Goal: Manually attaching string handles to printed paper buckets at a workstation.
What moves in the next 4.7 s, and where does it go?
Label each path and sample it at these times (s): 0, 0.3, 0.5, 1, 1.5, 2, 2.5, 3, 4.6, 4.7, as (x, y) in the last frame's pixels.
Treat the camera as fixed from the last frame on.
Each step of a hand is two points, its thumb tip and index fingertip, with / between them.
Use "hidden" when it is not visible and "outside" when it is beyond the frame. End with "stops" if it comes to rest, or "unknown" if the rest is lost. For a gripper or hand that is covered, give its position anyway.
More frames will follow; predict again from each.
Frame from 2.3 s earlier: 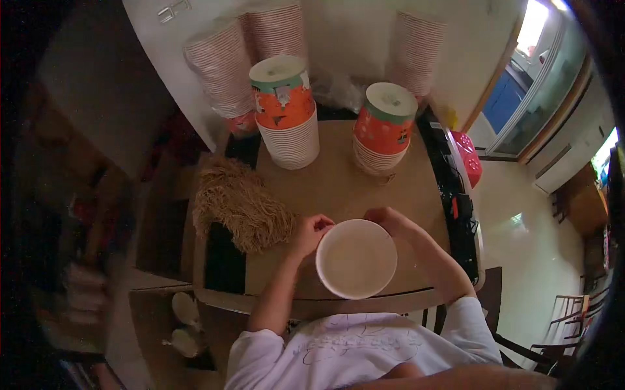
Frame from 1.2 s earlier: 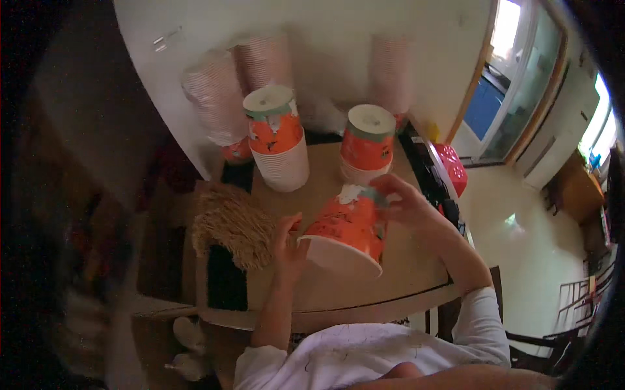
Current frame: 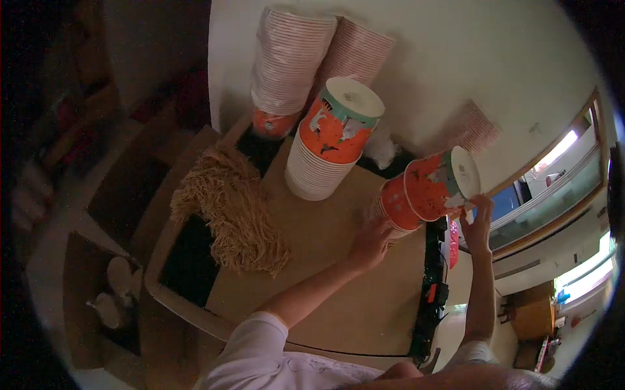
orange and green printed paper bucket: (441, 182) (426, 187) (423, 190) (419, 190) (415, 192) (418, 191) (425, 194) (411, 191) (419, 193) (419, 193)
left hand: (387, 242)/(393, 228) (385, 239)/(395, 221) (388, 224)/(387, 205) (378, 191)/(376, 190) (374, 192)/(372, 191) (379, 192)/(376, 191) (372, 191)/(371, 188) (353, 181)/(351, 179) (348, 206)/(347, 197) (343, 209)/(342, 200)
right hand: (466, 211)/(474, 200) (452, 213)/(458, 200) (450, 214)/(456, 201) (449, 212)/(454, 199) (437, 223)/(443, 204) (431, 206)/(432, 187) (464, 204)/(461, 197) (414, 216)/(415, 212) (414, 230)/(417, 229) (412, 235)/(415, 234)

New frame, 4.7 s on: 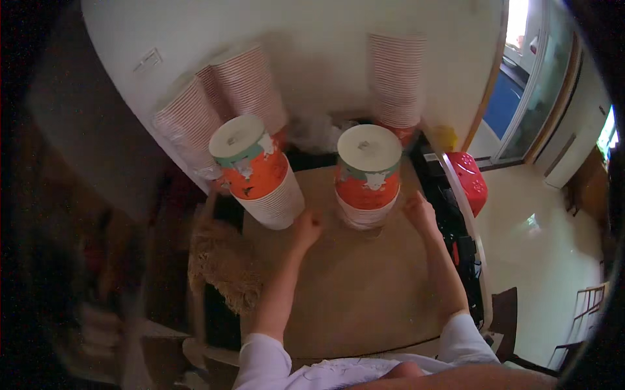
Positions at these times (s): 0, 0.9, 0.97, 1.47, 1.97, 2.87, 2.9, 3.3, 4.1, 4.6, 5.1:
orange and green printed paper bucket: (248, 157) (252, 157) (255, 156) (254, 147) (237, 189) (337, 298) stops
piece of tan twine: hidden hidden hidden hidden hidden hidden hidden (280, 302) (346, 352) (338, 339) (337, 348)
left hand: (324, 218)/(320, 209) (234, 188)/(232, 185) (233, 189)/(231, 186) (234, 175)/(234, 175) (214, 187)/(219, 177) (261, 263)/(262, 260) (261, 261)/(262, 257) (277, 298)/(277, 299) (342, 353)/(341, 351) (327, 347)/(327, 342) (308, 375)/(308, 373)
right hand: (408, 204)/(412, 200) (300, 168)/(298, 173) (299, 166)/(297, 172) (300, 155)/(298, 159) (299, 145)/(295, 141) (404, 301)/(405, 294) (404, 302)/(404, 296) (379, 335)/(374, 335) (356, 346)/(350, 352) (345, 353)/(343, 324) (345, 354)/(341, 341)

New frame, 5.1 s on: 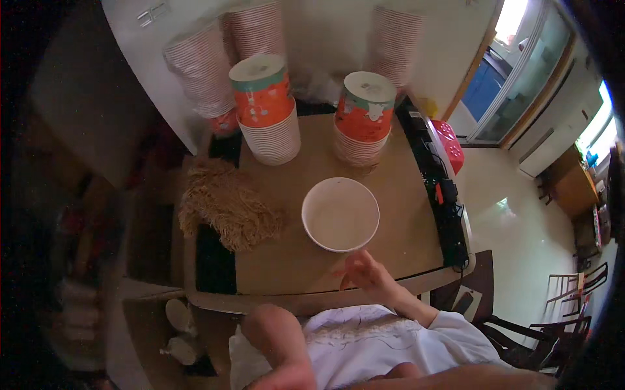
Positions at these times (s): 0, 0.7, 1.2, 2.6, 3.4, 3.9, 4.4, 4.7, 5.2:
orange and green printed paper bucket: (340, 214) (340, 214) (340, 214) (340, 214) (340, 214) (340, 214) (340, 214) (341, 214) (359, 242)
piece of tan twine: (342, 272) (346, 272) (342, 268) (344, 268) (341, 261) (344, 262) (344, 259) (424, 210) (382, 278)
left hand: (328, 288)/(327, 287) (340, 286)/(328, 287) (342, 275)/(336, 280) (340, 271)/(342, 281) (339, 266)/(335, 269) (339, 266)/(338, 269) (340, 261)/(336, 264) (325, 188)/(325, 168) (326, 236)/(327, 216)
right hand: (351, 278)/(345, 263) (351, 272)/(349, 270) (351, 279)/(349, 271) (355, 274)/(350, 268) (350, 271)/(349, 266) (349, 282)/(352, 269) (351, 271)/(348, 265) (400, 226)/(404, 224) (350, 225)/(352, 223)

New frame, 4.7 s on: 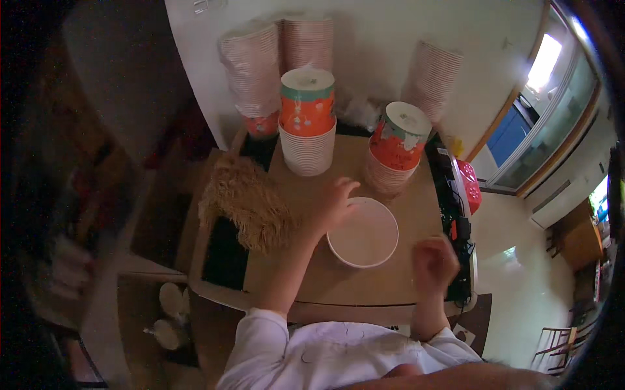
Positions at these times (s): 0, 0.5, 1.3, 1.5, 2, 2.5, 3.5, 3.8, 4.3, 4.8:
orange and green printed paper bucket: (362, 232) (373, 262) (375, 262) (376, 262) (377, 262) (386, 257) (402, 266) (401, 266) (387, 272) (391, 270)
piece of tan twine: (443, 239) (390, 299) (389, 299) (388, 299) (388, 299) (390, 300) (376, 235) (376, 233) (381, 233) (381, 231)
left hand: (351, 205)/(355, 187) (343, 251)/(347, 232) (337, 246)/(347, 234) (337, 247)/(347, 234) (339, 246)/(348, 236) (353, 240)/(356, 238) (371, 228)/(373, 230) (373, 225)/(375, 227) (379, 231)/(378, 232) (378, 233)/(375, 234)
right hand: (419, 250)/(423, 248) (370, 244)/(372, 242) (353, 243)/(348, 245) (352, 243)/(347, 245) unknown

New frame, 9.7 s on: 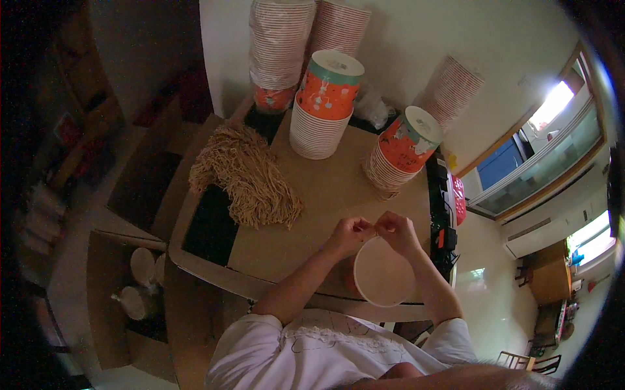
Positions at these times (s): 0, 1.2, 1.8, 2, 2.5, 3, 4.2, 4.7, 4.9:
orange and green printed paper bucket: (385, 270) (384, 269) (384, 269) (384, 269) (383, 269) (385, 279) (378, 281) stops
right hand: (379, 229)/(379, 227) (378, 226)/(380, 225) (376, 225)/(379, 225) (377, 225)/(380, 224) (381, 224)/(381, 224) (374, 239)/(378, 240) stops

